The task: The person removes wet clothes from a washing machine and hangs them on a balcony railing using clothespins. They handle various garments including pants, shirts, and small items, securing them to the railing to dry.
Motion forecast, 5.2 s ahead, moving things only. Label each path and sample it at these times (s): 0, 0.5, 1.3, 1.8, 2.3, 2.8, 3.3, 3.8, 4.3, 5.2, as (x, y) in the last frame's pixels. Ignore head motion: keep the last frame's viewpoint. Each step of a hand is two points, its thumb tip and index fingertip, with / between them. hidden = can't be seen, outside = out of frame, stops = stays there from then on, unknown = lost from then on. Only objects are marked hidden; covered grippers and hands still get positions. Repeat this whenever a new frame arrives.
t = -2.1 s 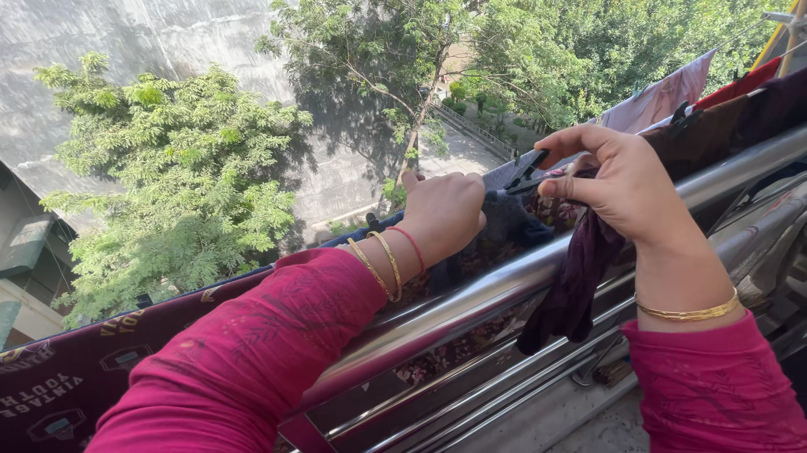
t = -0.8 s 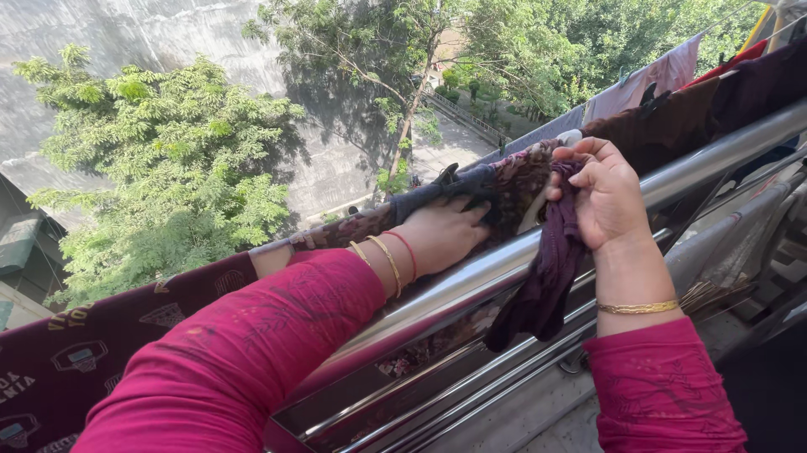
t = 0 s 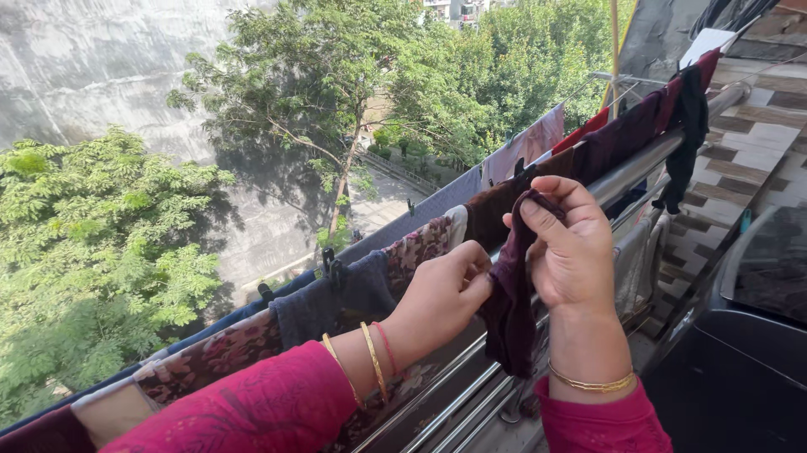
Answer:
maroon underwear: (509, 292) (546, 313) (481, 322) (464, 324) (478, 316) (496, 257) (498, 228) (498, 205) (520, 208) (533, 200)
black clothespin: (521, 172) (521, 172) (521, 172) (521, 172) (515, 163) (591, 150) (540, 139) (526, 118) (559, 112) hidden
dark green clothespin: hidden (612, 102) (612, 102) (612, 102) (612, 102) (612, 102) (612, 102) (612, 102) (612, 102) (586, 119)
dark brown garment: (504, 201) (504, 201) (504, 201) (504, 201) (504, 201) (565, 159) (551, 167) (554, 152) (568, 149) (490, 193)
left hand: (494, 281)/(481, 270) (537, 265)/(524, 252) (457, 287)/(467, 256) (454, 317)/(449, 246) (493, 235)/(484, 228) (529, 160)/(529, 151) (532, 154)/(538, 142) (531, 137)/(524, 135) (549, 123)/(546, 114) (560, 148)/(546, 139)
right hand: (528, 203)/(541, 185) (590, 220)/(596, 213) (565, 246)/(566, 246) (534, 266)/(544, 254) (504, 170)/(510, 135) (585, 134)/(582, 132) (537, 155)/(541, 152) (549, 131)/(550, 134) (561, 129)/(564, 133) (580, 123)/(577, 110)

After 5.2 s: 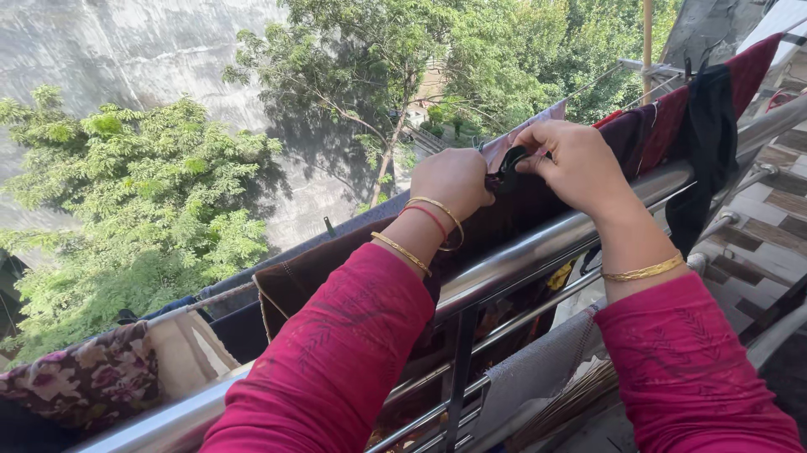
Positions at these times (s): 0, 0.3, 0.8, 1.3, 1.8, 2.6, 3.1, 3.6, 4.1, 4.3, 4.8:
maroon underwear: (435, 279) (418, 279) (372, 277) outside outside hidden outside outside outside outside outside
dark green clothespin: (507, 170) (502, 173) (477, 203) hidden hidden hidden hidden hidden hidden hidden hidden
left hand: (490, 202)/(472, 182) (495, 198)/(476, 180) (337, 163)/(353, 175) outside outside unknown
right hand: (523, 165)/(519, 144) (509, 179)/(505, 152) (338, 243)/(354, 193) outside outside unknown

